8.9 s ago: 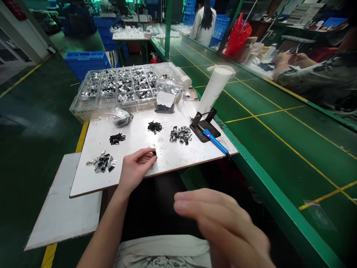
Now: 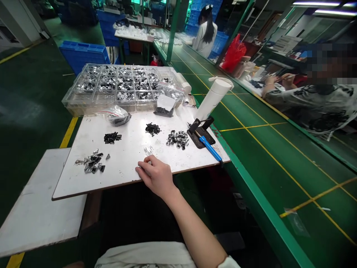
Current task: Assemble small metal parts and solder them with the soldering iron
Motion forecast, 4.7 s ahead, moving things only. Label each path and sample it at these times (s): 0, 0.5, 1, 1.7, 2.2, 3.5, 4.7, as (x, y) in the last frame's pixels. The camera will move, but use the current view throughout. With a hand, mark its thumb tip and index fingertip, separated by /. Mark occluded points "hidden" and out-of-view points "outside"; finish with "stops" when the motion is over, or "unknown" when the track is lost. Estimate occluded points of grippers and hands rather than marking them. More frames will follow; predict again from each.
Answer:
small chrome and black metal part: hidden hidden hidden (142, 165) (140, 167) (143, 154) (138, 153)
right hand: (139, 167)/(139, 166) (139, 167)/(139, 165) (140, 167)/(139, 165) (145, 167)/(145, 159) (153, 135)/(154, 139) (146, 156)/(147, 151) (152, 147)/(146, 149)

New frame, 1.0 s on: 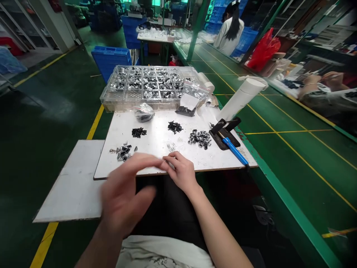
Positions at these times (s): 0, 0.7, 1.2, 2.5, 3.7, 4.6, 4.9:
small chrome and black metal part: hidden (165, 160) (164, 161) (168, 149) (164, 147) stops
left hand: (156, 177)/(158, 160) (167, 162)/(168, 159) (167, 162)/(168, 159) (170, 153)/(169, 144) (167, 149)/(170, 144) (165, 144)/(166, 142) (165, 145)/(166, 144)
right hand: (164, 161)/(163, 159) (170, 162)/(169, 154) (175, 132)/(175, 137) (172, 151)/(172, 146) (175, 144)/(169, 146) (178, 142)/(176, 143) (175, 146)/(174, 145)

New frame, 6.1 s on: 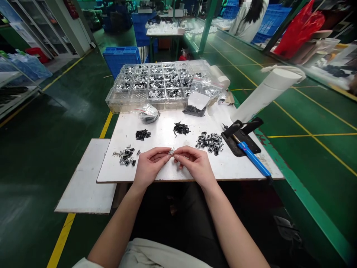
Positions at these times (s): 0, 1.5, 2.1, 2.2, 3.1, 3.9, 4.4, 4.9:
small chrome and black metal part: (172, 153) (172, 154) (173, 156) (173, 157) (174, 157) (174, 158) stops
left hand: (173, 156)/(171, 150) (172, 156)/(172, 151) (172, 159)/(175, 155) (173, 159)/(175, 154) (175, 159)/(174, 155) (173, 159)/(176, 156) (173, 161)/(175, 159) (173, 161)/(175, 161)

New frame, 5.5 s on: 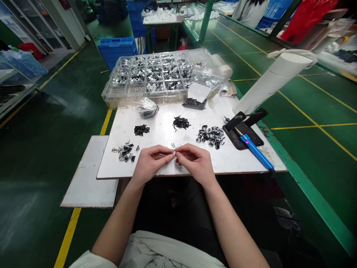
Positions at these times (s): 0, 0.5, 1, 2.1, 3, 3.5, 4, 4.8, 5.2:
left hand: (176, 157)/(175, 153) (172, 155)/(174, 153) (169, 152)/(169, 148) (174, 156)/(174, 150) (173, 155)/(174, 150) (174, 155)/(174, 150) (174, 156)/(176, 151) (172, 155)/(174, 151) (171, 153)/(173, 150)
right hand: (175, 154)/(174, 153) (172, 147)/(174, 143) (178, 130)/(176, 134) (177, 151)/(176, 150) (177, 154)/(177, 152) (175, 153)/(174, 151) (173, 155)/(175, 152) (173, 154)/(173, 151) (173, 154)/(172, 152)

